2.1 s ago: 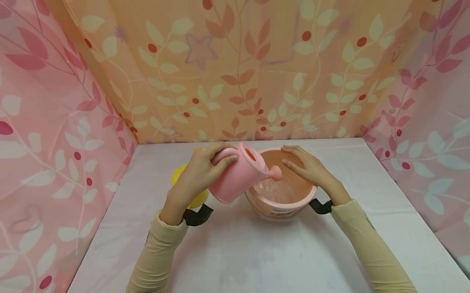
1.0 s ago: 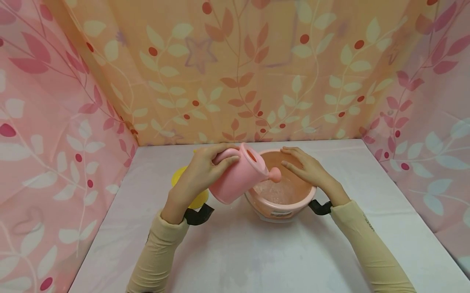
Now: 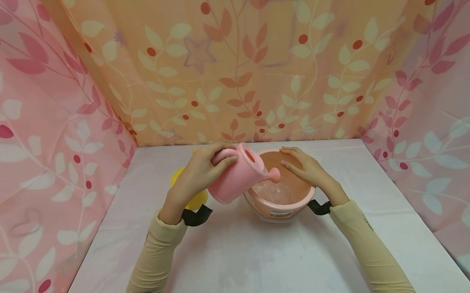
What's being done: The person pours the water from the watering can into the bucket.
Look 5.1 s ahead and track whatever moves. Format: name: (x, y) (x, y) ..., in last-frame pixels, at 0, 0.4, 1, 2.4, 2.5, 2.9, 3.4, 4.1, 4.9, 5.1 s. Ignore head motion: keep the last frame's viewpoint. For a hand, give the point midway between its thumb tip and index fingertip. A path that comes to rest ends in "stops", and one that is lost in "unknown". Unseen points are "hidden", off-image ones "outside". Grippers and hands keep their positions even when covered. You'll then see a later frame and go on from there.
left hand: (236, 157) (232, 156) (230, 155) (235, 150) (235, 150) (236, 149) (235, 149) (236, 149) (243, 147) (244, 147)

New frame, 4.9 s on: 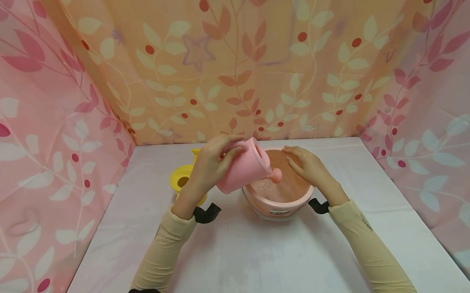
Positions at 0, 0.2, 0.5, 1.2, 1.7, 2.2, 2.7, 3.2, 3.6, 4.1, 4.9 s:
pink watering can: (242, 166) (242, 166) (242, 166) (242, 165) (241, 163) (239, 162) (239, 160) (238, 159) (236, 158) (235, 160) (233, 161)
left hand: (242, 145) (243, 145) (244, 145) (245, 144) (244, 143) (243, 141) (242, 139) (241, 139) (238, 138) (232, 139) (218, 143)

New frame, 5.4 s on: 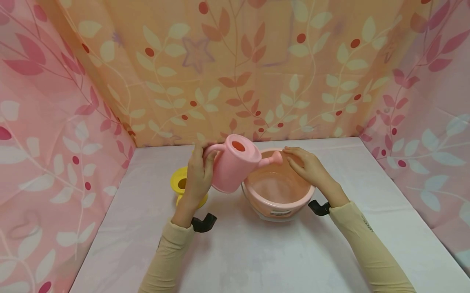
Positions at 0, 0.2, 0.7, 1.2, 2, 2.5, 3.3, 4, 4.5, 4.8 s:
pink watering can: (234, 164) (234, 165) (232, 167) (230, 169) (221, 167) (204, 159) (176, 151) (156, 153) (152, 156) (152, 158)
left hand: (215, 148) (214, 149) (211, 153) (208, 158) (196, 162) (177, 160) (150, 157) (134, 160) (130, 163) (132, 164)

